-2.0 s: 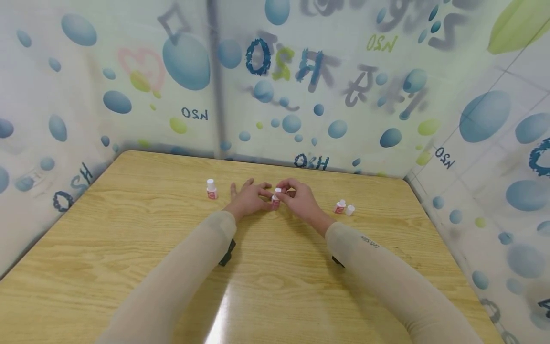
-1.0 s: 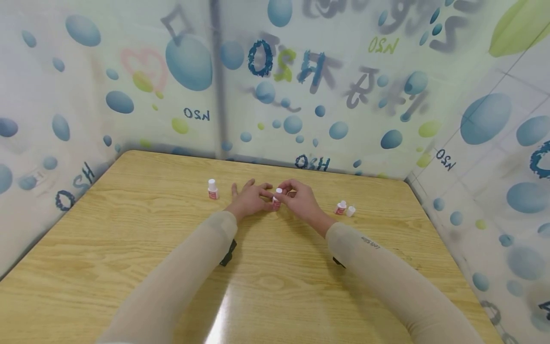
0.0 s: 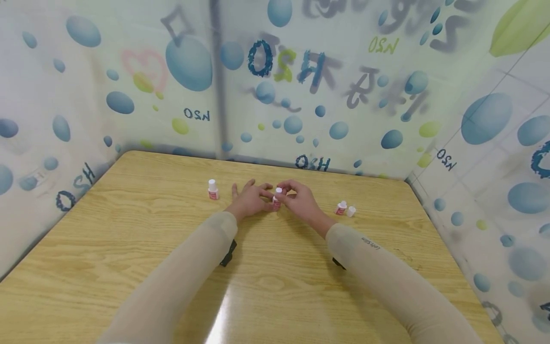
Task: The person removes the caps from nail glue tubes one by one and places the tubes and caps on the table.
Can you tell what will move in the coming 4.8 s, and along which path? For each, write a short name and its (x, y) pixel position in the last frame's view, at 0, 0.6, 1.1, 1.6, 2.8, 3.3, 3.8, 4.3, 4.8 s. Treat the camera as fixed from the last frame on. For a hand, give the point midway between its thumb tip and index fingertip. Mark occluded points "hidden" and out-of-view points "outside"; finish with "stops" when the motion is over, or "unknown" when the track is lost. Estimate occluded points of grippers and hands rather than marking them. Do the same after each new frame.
white nail glue cap: (278, 191) (279, 191) (279, 192) (279, 191) (279, 190) (281, 189) (288, 184) (297, 186) (293, 191)
right hand: (272, 191) (273, 192) (272, 192) (272, 190) (272, 191) (274, 188) (280, 184) (289, 185) (289, 193)

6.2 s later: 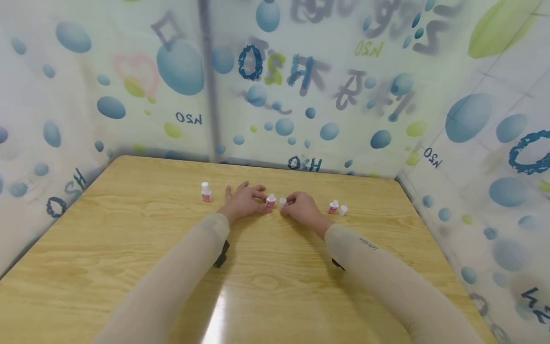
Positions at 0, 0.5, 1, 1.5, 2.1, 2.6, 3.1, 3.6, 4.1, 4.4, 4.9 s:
left hand: (266, 204) (264, 189) (252, 166) (234, 172) (194, 195) (203, 198) (204, 196) stops
right hand: (278, 206) (284, 206) (277, 185) (252, 189) (221, 195) (205, 182) (198, 185) (200, 184) stops

